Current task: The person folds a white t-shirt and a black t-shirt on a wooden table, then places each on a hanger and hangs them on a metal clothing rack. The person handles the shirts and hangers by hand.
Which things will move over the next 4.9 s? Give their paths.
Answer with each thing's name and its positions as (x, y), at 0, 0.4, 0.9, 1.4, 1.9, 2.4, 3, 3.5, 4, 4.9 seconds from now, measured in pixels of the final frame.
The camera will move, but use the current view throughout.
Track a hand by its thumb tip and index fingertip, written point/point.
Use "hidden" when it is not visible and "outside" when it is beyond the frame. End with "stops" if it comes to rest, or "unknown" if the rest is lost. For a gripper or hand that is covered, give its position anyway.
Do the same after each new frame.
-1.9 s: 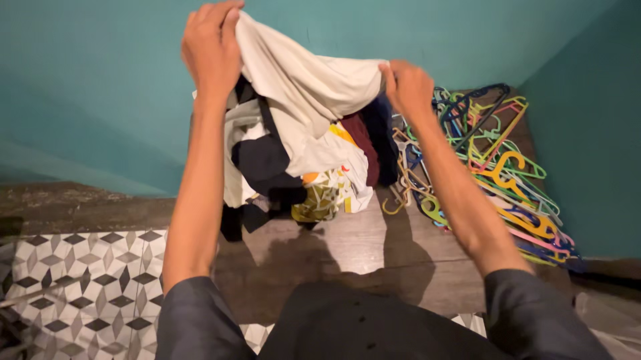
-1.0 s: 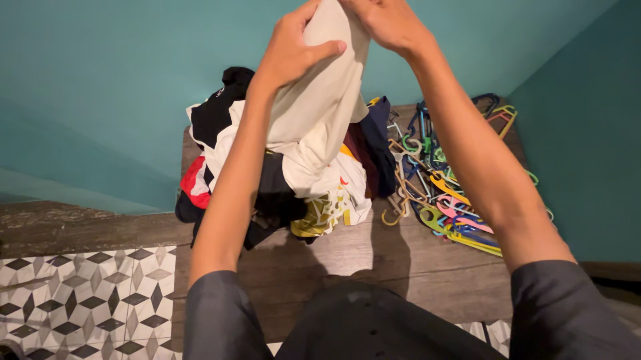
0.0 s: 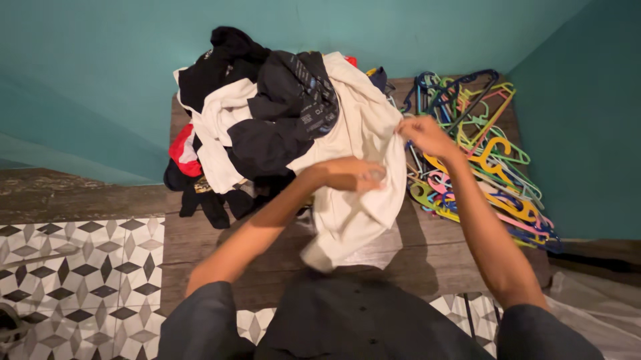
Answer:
white t-shirt with dark collar trim: (356, 155) (349, 173) (331, 166) (359, 155) (419, 148) (480, 173) (436, 199) (423, 206) (438, 210) (419, 236)
black garment with grey lettering pattern: (298, 92) (297, 99) (254, 89) (264, 87) (284, 86) stops
left hand: (380, 185)/(379, 169) (307, 142)/(306, 112) (231, 113)/(218, 97) (257, 119)/(235, 90) (366, 113)/(356, 82) (394, 174)/(402, 180) (419, 138)/(415, 129) (415, 175)/(415, 159) (375, 163)/(369, 153) (330, 196)/(322, 194)
right hand: (403, 129)/(398, 135) (383, 135)/(389, 123) (363, 136)/(374, 125) (444, 100)/(435, 92) (506, 118)/(478, 97) (584, 159)/(558, 122) (463, 194)/(460, 188) (431, 184)/(430, 173) (482, 175)/(496, 152) (488, 215)/(490, 205)

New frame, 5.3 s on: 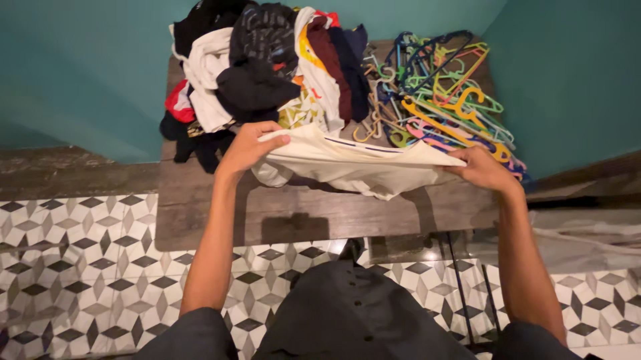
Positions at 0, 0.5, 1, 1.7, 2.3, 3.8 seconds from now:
white t-shirt with dark collar trim: (356, 165) (330, 223) (298, 281) (320, 199) (322, 187) (320, 154)
left hand: (287, 140)/(284, 143) (243, 218)/(245, 216) (188, 279)/(194, 272) (223, 166)/(222, 163) (272, 162)/(261, 145) (264, 142)/(254, 133)
right hand: (441, 171)/(440, 166) (411, 240)/(404, 235) (399, 298)/(395, 294) (420, 173)/(424, 174) (386, 147)/(390, 135) (397, 130)/(398, 125)

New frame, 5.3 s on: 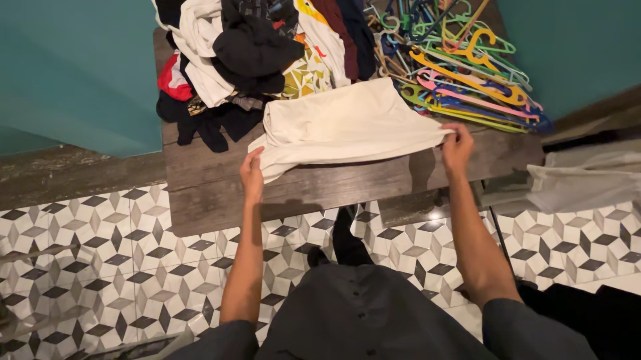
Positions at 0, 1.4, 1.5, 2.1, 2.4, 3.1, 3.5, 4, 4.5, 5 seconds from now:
white t-shirt with dark collar trim: (346, 125) (362, 168) (360, 173) (349, 176) (345, 177) (345, 181) (345, 182) (341, 183) stops
left hand: (259, 159)/(262, 148) (247, 216)/(256, 202) (249, 229)/(259, 219) (274, 251)/(273, 244) (296, 224)/(291, 210) (306, 247)/(303, 232) (325, 229)/(317, 205) (328, 248)/(320, 229) (330, 236)/(320, 209) (322, 239)/(319, 220)
right hand: (452, 133)/(442, 128) (497, 174)/(488, 169) (495, 190)/(486, 186) (451, 233)/(448, 229) (407, 202)/(409, 191) (390, 244)/(399, 226) (384, 214)/(394, 193) (377, 249)/(389, 229) (372, 222)/(383, 200) (376, 234)/(385, 215)

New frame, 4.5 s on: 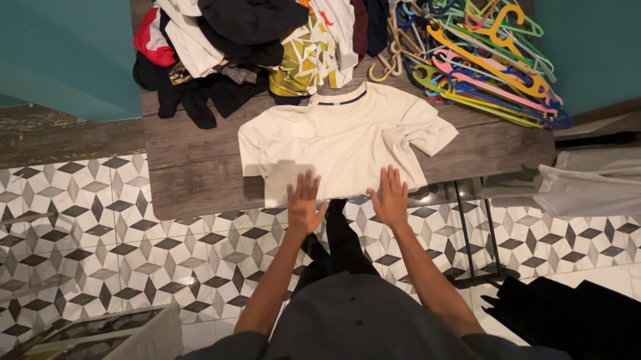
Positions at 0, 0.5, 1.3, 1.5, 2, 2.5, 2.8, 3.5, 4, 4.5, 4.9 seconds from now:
white t-shirt with dark collar trim: (340, 145) (340, 150) (350, 159) (351, 157) (351, 159) (356, 157) (355, 156) (361, 150) (361, 153) (365, 149) (367, 151)
left hand: (325, 203)/(317, 174) (317, 205)/(314, 185) (307, 189)/(295, 166) (335, 178)/(329, 154) (355, 159)/(350, 138) (348, 150)/(338, 128) (379, 156)/(375, 132) (386, 154)/(385, 130) stops
right hand: (371, 192)/(385, 168) (374, 204)/(386, 185) (417, 183)/(430, 168) (435, 168)/(448, 156) (448, 161)/(456, 158) (486, 164)/(483, 164) (474, 141)/(480, 144) (480, 133)/(482, 140) (493, 131)/(492, 133) (475, 163)/(482, 163) (484, 180)/(487, 182)

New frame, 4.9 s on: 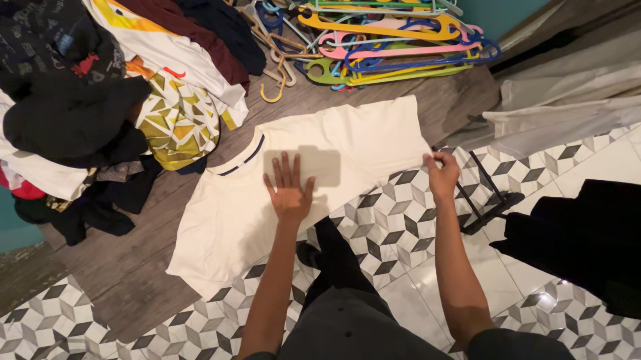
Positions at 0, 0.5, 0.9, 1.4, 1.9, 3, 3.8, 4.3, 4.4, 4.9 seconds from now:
white t-shirt with dark collar trim: (290, 180) (292, 178) (293, 183) (295, 178) (301, 178) (286, 176) (282, 174) (281, 173) stops
left hand: (312, 178)/(296, 155) (314, 174)/(297, 151) (313, 159)/(296, 128) (313, 152)/(292, 122) (312, 151)/(293, 122) (185, 263)/(166, 263) (166, 257)/(141, 259) (157, 268)/(154, 266) (138, 273)/(134, 273) (149, 307)/(131, 323)
right hand: (427, 154)/(431, 154) (413, 101)/(421, 100) (426, 90)/(426, 92) (362, 131)/(368, 106) (389, 119)/(408, 95) (304, 144)/(307, 117) (266, 194)/(268, 161) stops

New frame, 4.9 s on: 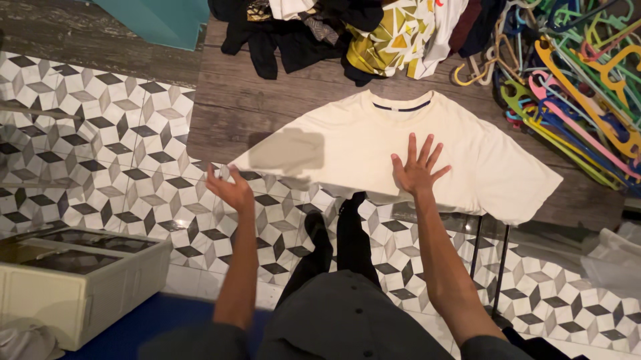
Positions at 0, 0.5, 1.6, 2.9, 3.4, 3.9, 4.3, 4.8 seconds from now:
left hand: (234, 165)/(212, 165) (256, 176)/(254, 172) (332, 124)/(326, 99) (368, 119)/(365, 90) (373, 116)/(369, 88) (374, 118)/(371, 88) (374, 120)/(370, 90) (437, 86)/(432, 66)
right hand: (392, 157)/(413, 135) (393, 158)/(414, 136) (476, 151)/(502, 136) (442, 132)/(462, 111) (452, 126)/(471, 106) (454, 128)/(474, 107) (457, 127)/(480, 107) unknown

